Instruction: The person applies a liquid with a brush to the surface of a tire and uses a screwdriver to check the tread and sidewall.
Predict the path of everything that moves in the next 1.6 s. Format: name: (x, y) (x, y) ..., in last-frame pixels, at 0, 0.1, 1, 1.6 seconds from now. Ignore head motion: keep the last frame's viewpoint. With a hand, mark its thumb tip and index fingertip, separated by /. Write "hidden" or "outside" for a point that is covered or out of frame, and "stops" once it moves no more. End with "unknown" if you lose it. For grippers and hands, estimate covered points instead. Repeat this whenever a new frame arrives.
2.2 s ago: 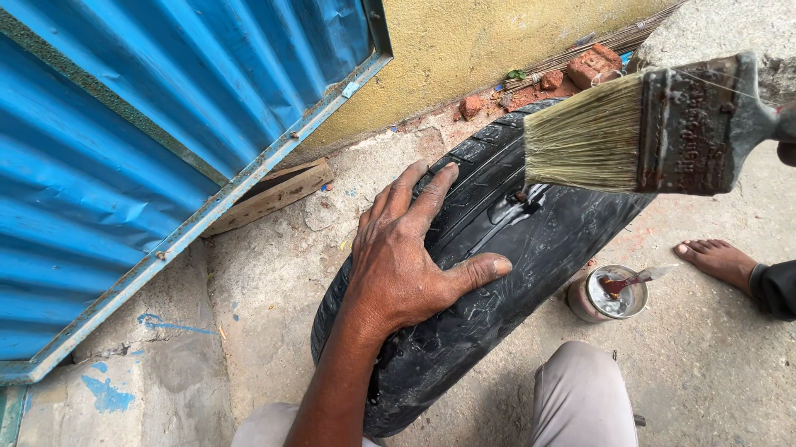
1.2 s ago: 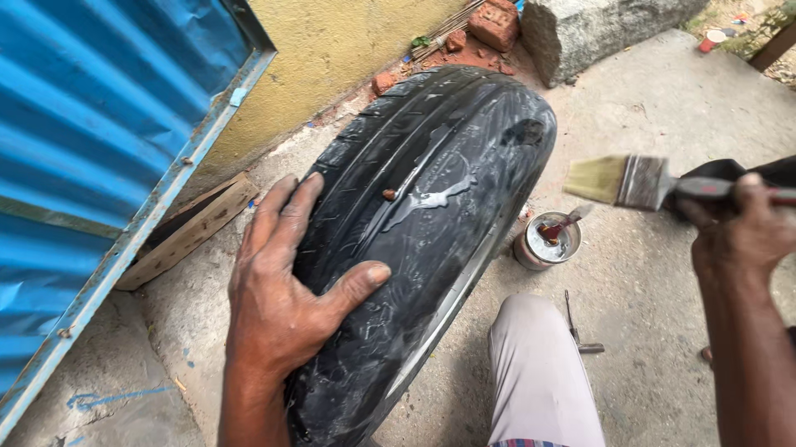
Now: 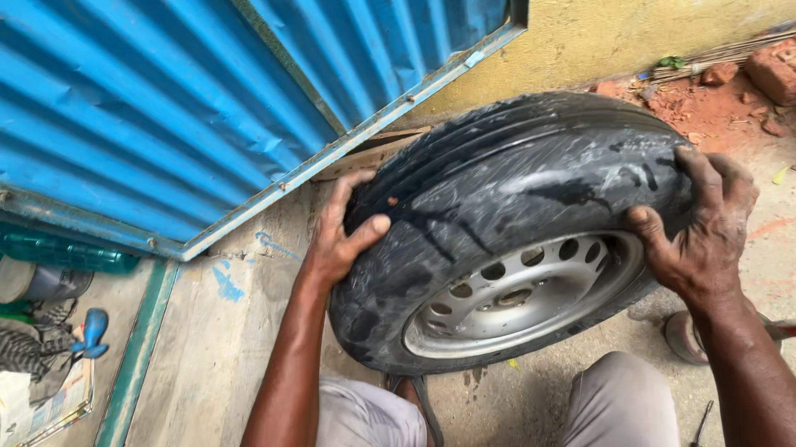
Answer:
wet black tire on silver rim: (510, 236) (495, 257) (520, 199) (553, 220)
left hand: (385, 231)/(373, 179) (365, 267)/(338, 210) (585, 114)/(504, 43) (438, 160)/(439, 95)
right hand: (623, 214)/(683, 163) (603, 224)/(654, 158) (532, 305)/(539, 268) (606, 298)/(720, 270)

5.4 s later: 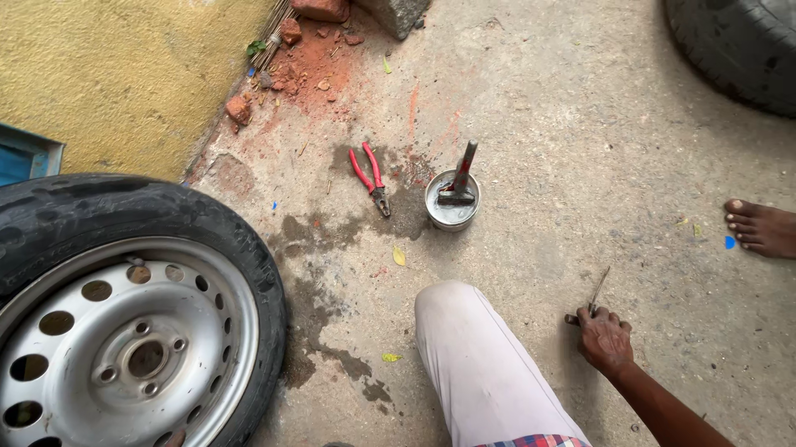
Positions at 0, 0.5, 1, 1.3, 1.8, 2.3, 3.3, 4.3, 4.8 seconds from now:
wide paint brush: (460, 184) (460, 184) (460, 184) (460, 184) (460, 184) (434, 200) (411, 196) hidden hidden
dusty grey tire on beige rim: (740, 50) (740, 50) (740, 50) (740, 50) (740, 50) (740, 50) (786, 97) (733, 109) (783, 207)
small tin can: (451, 202) (451, 202) (451, 202) (451, 202) (451, 202) (440, 229) (413, 219) (428, 223) (436, 225)
T-handle screwdriver tool: (591, 305) (674, 390) (654, 413) stops
right hand: (589, 331)/(584, 318) (646, 395)/(649, 394) (616, 198)/(598, 224) (562, 253)/(565, 257) (625, 268)/(633, 265) outside outside outside outside

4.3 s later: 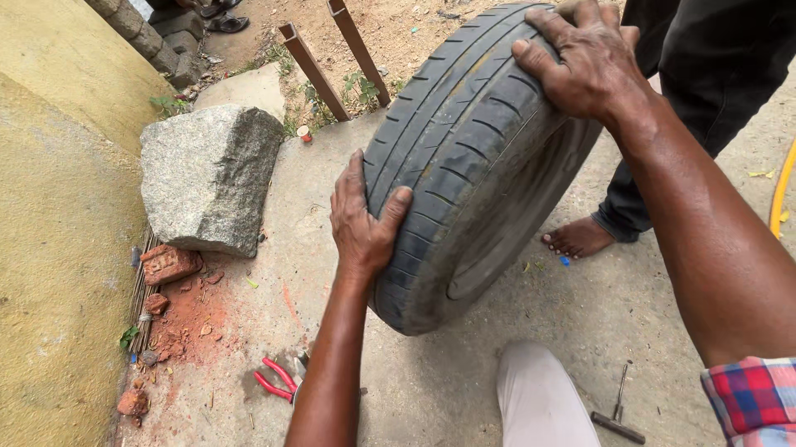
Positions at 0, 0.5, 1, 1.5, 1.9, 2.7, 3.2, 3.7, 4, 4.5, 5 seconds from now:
dusty grey tire on beige rim: (485, 168) (555, 218) (529, 255) (525, 266) (547, 273) (529, 289) (515, 254) (494, 186) (492, 249) (482, 254) (488, 247)
left hand: (411, 192)/(356, 153) (371, 181)/(361, 146) (349, 250)/(333, 224) (378, 338)/(357, 328) (411, 290)/(376, 265) (378, 304)/(390, 307) (369, 317)/(392, 314) (399, 277)/(361, 290) (404, 302)/(370, 320) (405, 309)/(371, 330) (410, 306)/(373, 321)
right hand: (524, 53)/(539, 20) (751, 280)/(767, 234) (688, 291)/(714, 237) (704, 186)/(679, 173) (726, 304)/(689, 294) (683, 308)/(657, 302) (676, 297)/(654, 293) (590, 234)/(643, 211) (577, 271)/(623, 252) (557, 29)/(575, 15) (496, 314)/(508, 314)

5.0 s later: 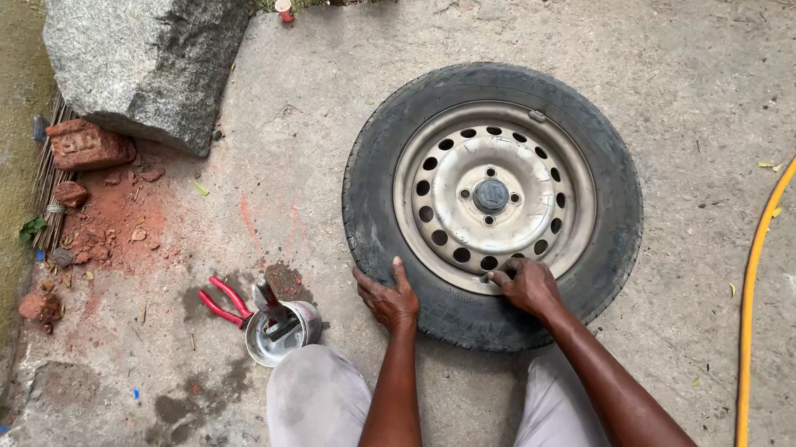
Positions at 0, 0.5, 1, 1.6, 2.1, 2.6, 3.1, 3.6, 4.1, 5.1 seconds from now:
dusty grey tire on beige rim: (493, 205) (497, 213) (494, 209) (495, 197) (513, 204) (509, 223) (498, 207) stops
yellow air hose with metal inflator nozzle: (750, 279) (750, 279) (750, 279) (750, 279) (750, 279) (750, 279) (750, 279) (750, 279) (731, 265) (620, 189)
left hand: (398, 262)/(351, 272) (402, 267)/(356, 277) (402, 268)/(356, 278) (396, 260)/(353, 271) (405, 263)/(363, 274) (401, 274)/(357, 284) (477, 293)/(463, 279) (489, 291)/(483, 285) (498, 293)/(488, 277) (505, 312)/(489, 281)
right hand: (490, 278)/(501, 278) (489, 285)/(492, 285) (491, 285)/(493, 275) (489, 279)/(488, 267) (500, 285)/(501, 261) (612, 294)/(621, 295) outside outside/(779, 87) (730, 273)/(703, 246) (624, 242)/(636, 229)

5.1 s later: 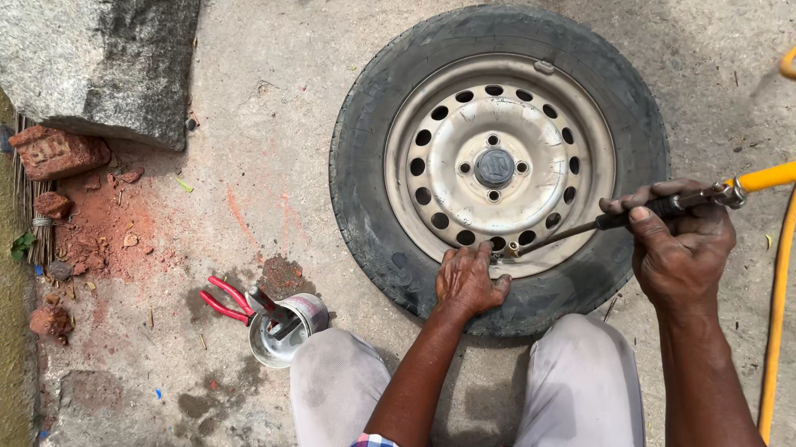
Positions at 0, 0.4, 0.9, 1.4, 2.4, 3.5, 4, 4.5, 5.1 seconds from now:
yellow air hose with metal inflator nozzle: (665, 207) (649, 212) (647, 220) (645, 232) (609, 224) (600, 230) (602, 235) (605, 244) (617, 244)
left hand: (505, 283)/(487, 249) (507, 283)/(486, 247) (504, 275)/(494, 241) (498, 256)/(498, 238) (483, 258)/(490, 239) (485, 263)/(488, 244) (484, 266)/(488, 246) (490, 264)/(485, 249) (503, 269)/(490, 256)
right hand: (642, 212)/(657, 197) (622, 214)/(634, 199) (616, 224)/(626, 210) (614, 208)/(627, 212) (558, 207)/(598, 204) (547, 203)/(592, 197) (542, 209)/(596, 199) (552, 208)/(600, 198) (566, 220)/(591, 211)

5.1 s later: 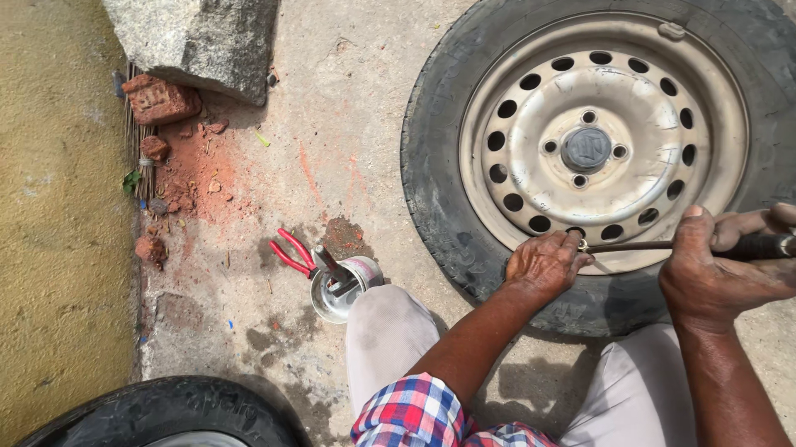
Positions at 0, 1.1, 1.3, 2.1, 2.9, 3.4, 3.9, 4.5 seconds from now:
yellow air hose with metal inflator nozzle: (746, 247) (754, 238) (757, 236) stops
right hand: (695, 223)/(739, 220) (695, 206)/(769, 209) (719, 215)/(771, 214) (695, 209)/(769, 214) (698, 207)/(772, 212) (692, 203)/(772, 208) (698, 208)/(777, 211) (690, 204)/(773, 206)

